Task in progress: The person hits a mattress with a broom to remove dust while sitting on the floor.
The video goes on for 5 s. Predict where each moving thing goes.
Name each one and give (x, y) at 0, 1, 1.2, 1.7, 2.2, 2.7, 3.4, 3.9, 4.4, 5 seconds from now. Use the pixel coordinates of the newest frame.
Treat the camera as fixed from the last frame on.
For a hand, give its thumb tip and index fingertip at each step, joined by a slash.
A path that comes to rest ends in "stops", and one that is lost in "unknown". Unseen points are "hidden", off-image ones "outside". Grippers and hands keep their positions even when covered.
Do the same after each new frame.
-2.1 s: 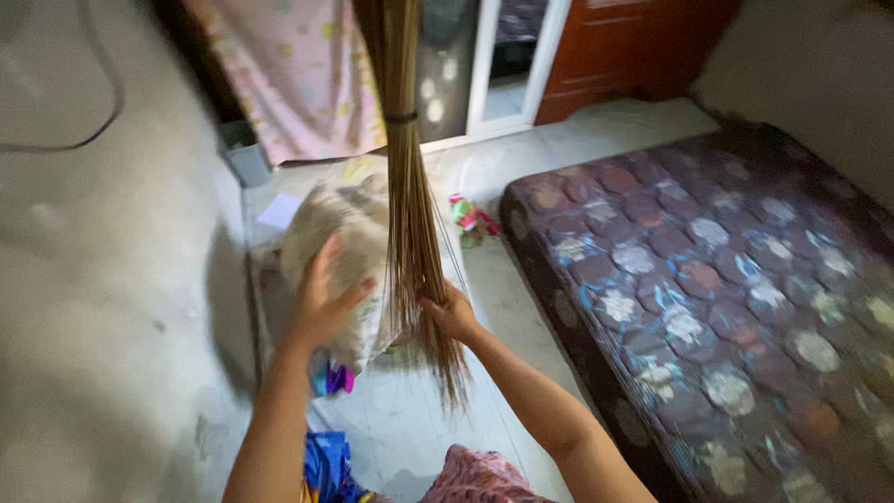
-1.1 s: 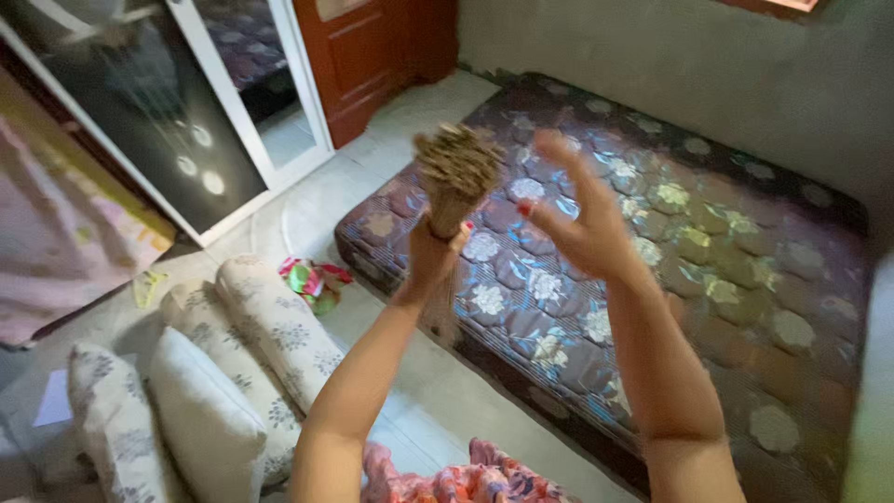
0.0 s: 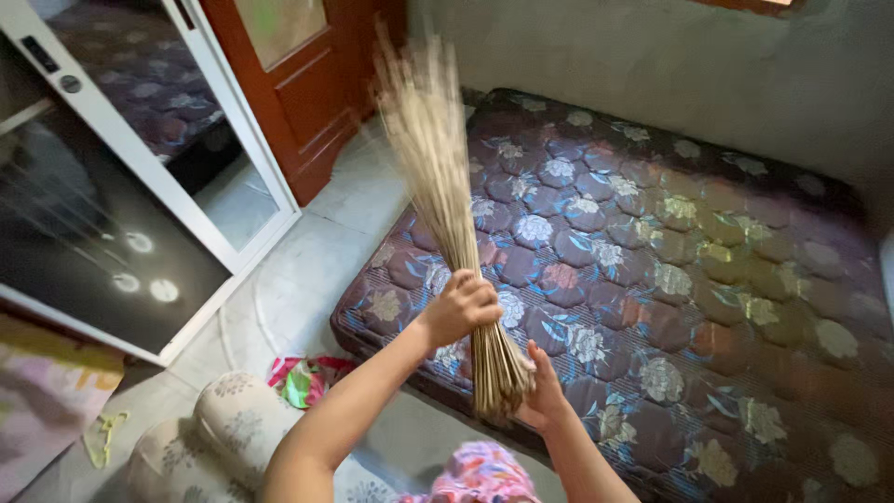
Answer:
straw stick broom: (454, 238) (538, 122) (546, 116) (538, 123) (522, 114) (541, 142) (576, 153) (552, 138) (549, 152) (475, 304)
left hand: (491, 312)/(499, 311) (409, 194)/(427, 196) (420, 186)/(439, 189) (419, 144)/(431, 151) (420, 129)/(426, 135) (446, 146)/(449, 154) (502, 154)/(498, 161) (507, 129)/(502, 138) (514, 171)/(529, 164) (519, 174)/(534, 164)
right hand: (529, 346)/(487, 333) (433, 192)/(446, 185) (449, 179)/(464, 172) (447, 151)/(457, 151) (438, 133)/(439, 134) (465, 152)/(465, 153) (499, 152)/(503, 160) (498, 144)/(515, 162) (506, 176)/(520, 185) (461, 283)/(452, 299)

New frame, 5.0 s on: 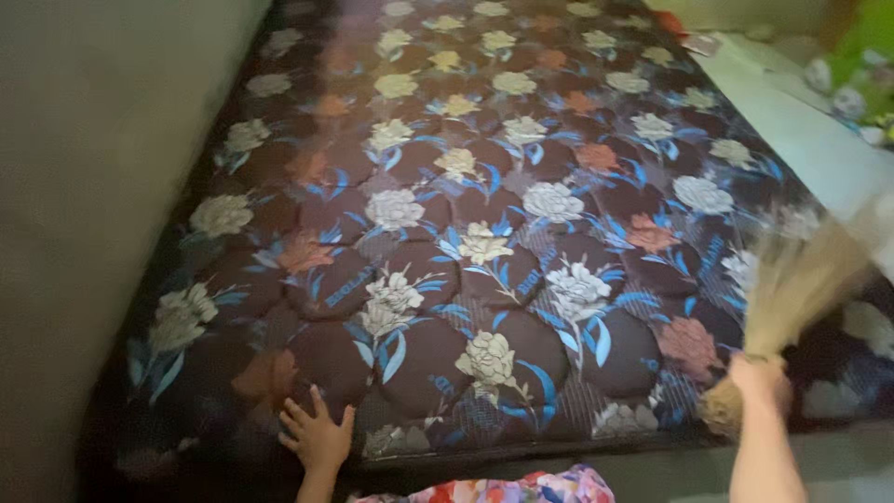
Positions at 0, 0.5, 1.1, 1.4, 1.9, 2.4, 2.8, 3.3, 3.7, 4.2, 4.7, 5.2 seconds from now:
straw stick broom: (779, 307) (332, 405) outside (529, 303) (741, 357) (629, 287) (266, 338) (525, 248) (779, 347) (327, 267) (555, 216) (729, 274)
left hand: (349, 407)/(310, 389) (318, 409)/(280, 409) (345, 415)/(294, 405) (392, 406)/(350, 372) (394, 403)/(352, 375) (381, 385)/(370, 369) (342, 373)/(335, 367) (508, 352)/(503, 334) (531, 363)/(530, 345) (402, 343)/(399, 333) (547, 336)/(541, 312) (582, 325)/(577, 304)
right hand: (731, 359)/(753, 362) (464, 452)/(456, 418) (865, 482)/outside (574, 414)/(584, 384) (726, 406)/(732, 418) (592, 374)/(617, 362) (358, 394)/(347, 349) (541, 309)/(546, 306) (726, 346)/(789, 369) (388, 337)/(382, 296) (544, 258)/(553, 244) (678, 298)/(732, 295)

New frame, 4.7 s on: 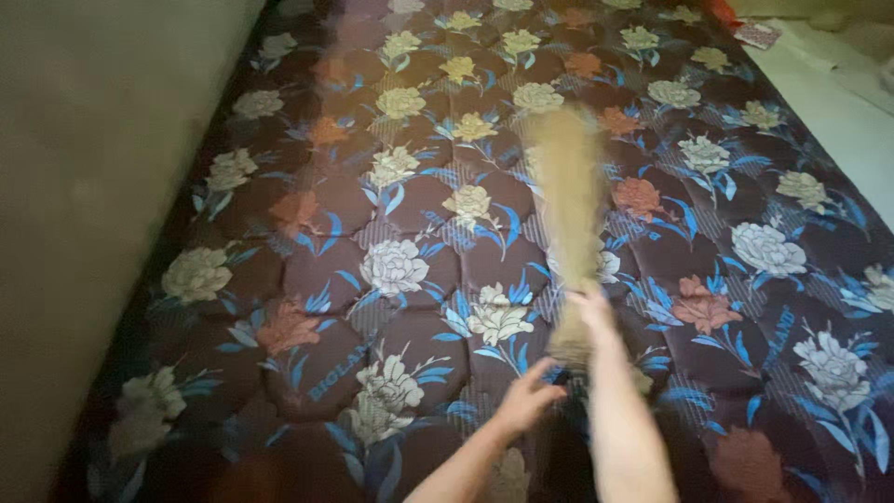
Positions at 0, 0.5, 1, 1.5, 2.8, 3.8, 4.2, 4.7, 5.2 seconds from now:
straw stick broom: (576, 238) (794, 322) (282, 254) (462, 196) (304, 338) (365, 328) (359, 341) (365, 339) (376, 348)
left hand: (562, 393)/(556, 357) (605, 382)/(599, 350) (383, 361)/(341, 338) (490, 295)/(478, 270) (365, 399)/(382, 400) (465, 370)/(471, 371) (450, 375)/(485, 379) (487, 395)/(492, 396) (485, 398)/(501, 396)
right hand: (562, 288)/(573, 269) (725, 346)/(797, 346) (350, 353)/(345, 300) (470, 249)/(478, 229) (384, 467)/(394, 401) (503, 450)/(505, 429) (498, 437)/(516, 411) (518, 436)/(519, 434) (535, 477)/(556, 451)

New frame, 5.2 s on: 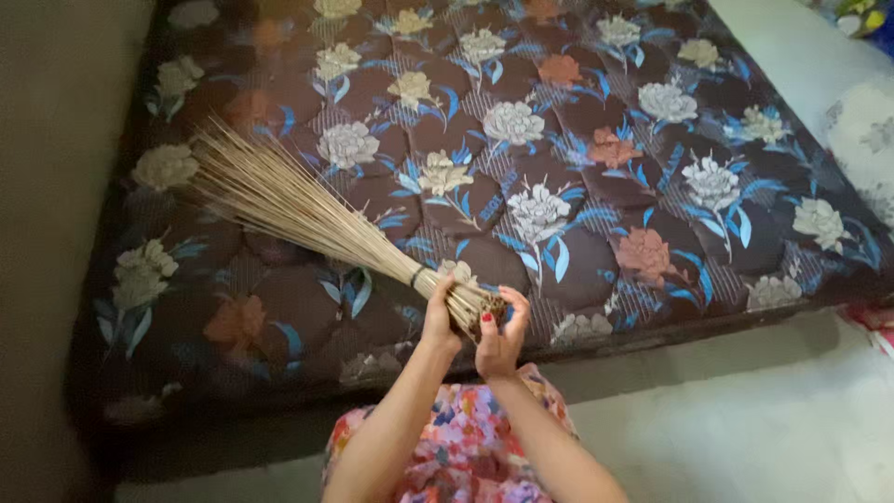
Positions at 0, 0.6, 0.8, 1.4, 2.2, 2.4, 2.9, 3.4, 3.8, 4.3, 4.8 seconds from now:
straw stick broom: (349, 238) (370, 223) (380, 218) (387, 223) (606, 243) (799, 311) (457, 196) (296, 270) (814, 292) (519, 141) (304, 220)
left hand: (449, 276)/(463, 276) (493, 279)/(506, 282) (500, 283)/(513, 280) (508, 334)/(486, 309) (422, 357)/(410, 317) (428, 353)/(418, 312) (426, 299)/(423, 291) (385, 299)/(387, 299) (481, 299)/(482, 292) (440, 296)/(444, 291) (328, 273)/(345, 271)
right hand: (488, 314)/(503, 294) (507, 299)/(539, 274) (523, 293)/(534, 270) (452, 318)/(461, 281) (608, 301)/(621, 308) (754, 323)/(770, 334) (493, 286)/(507, 254) (410, 325)/(416, 301) (757, 314)/(757, 328) (542, 274)/(556, 258) (372, 279)/(368, 244)

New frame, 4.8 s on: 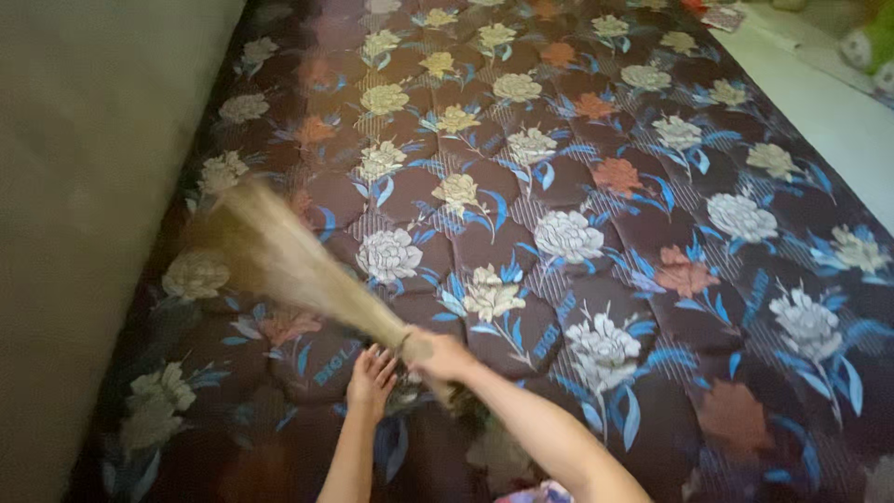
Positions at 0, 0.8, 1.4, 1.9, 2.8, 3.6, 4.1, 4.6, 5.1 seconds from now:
straw stick broom: (342, 300) (880, 369) (691, 228) (447, 166) (310, 240) (830, 192) (369, 158) (407, 167) (602, 108)
left hand: (361, 352)/(378, 347) (456, 341)/(456, 342) (574, 283)/(569, 289) (486, 268)/(488, 269) (370, 290)/(390, 284) (646, 250)/(632, 247) (467, 222)/(476, 217) (450, 195)/(466, 205) (566, 163)/(561, 180)
right hand: (410, 370)/(407, 328) (776, 363)/(856, 394) (650, 336)/(686, 302) (490, 274)/(499, 245) (377, 282)/(393, 267) (753, 205)/(763, 219) (464, 239)/(460, 231) (449, 209)/(441, 201) (561, 170)/(580, 158)

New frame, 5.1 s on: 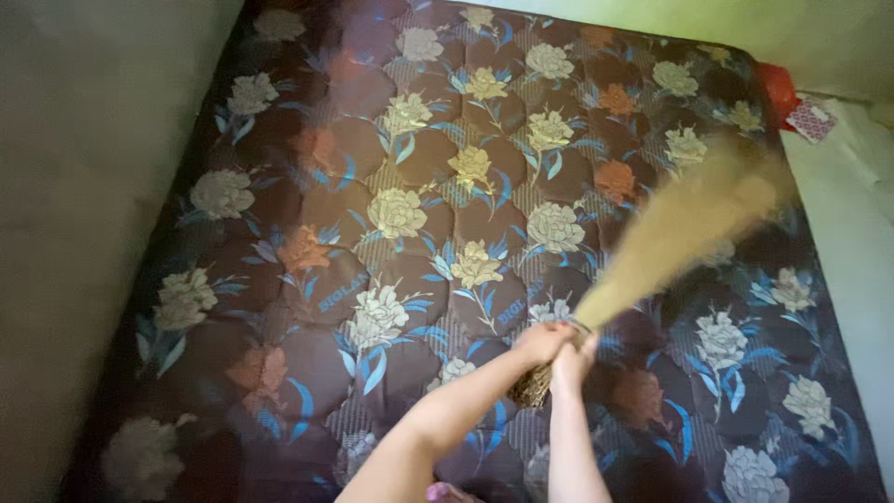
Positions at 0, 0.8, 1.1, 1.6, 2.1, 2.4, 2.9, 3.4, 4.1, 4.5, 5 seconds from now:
straw stick broom: (629, 277) (506, 251) (466, 207) (281, 327) (418, 276) (720, 365) (413, 284) (659, 354) (308, 364) (394, 302) (763, 338)
left hand: (573, 335)/(564, 337) (481, 298)/(489, 299) (451, 303)/(461, 297) (360, 377)/(375, 365) (481, 350)/(486, 357) (644, 369)/(638, 369) (505, 380)/(506, 370) (609, 407)/(603, 408) (444, 404)/(448, 398) (477, 363)/(480, 359) (689, 360)/(674, 355)
right hand: (567, 333)/(591, 320) (466, 301)/(483, 288) (455, 309)/(458, 293) (360, 388)/(356, 353) (467, 358)/(461, 343) (638, 379)/(646, 369) (508, 393)/(498, 380) (619, 413)/(620, 399) (443, 427)/(429, 395) (472, 369)/(458, 348) (673, 325)/(664, 316)

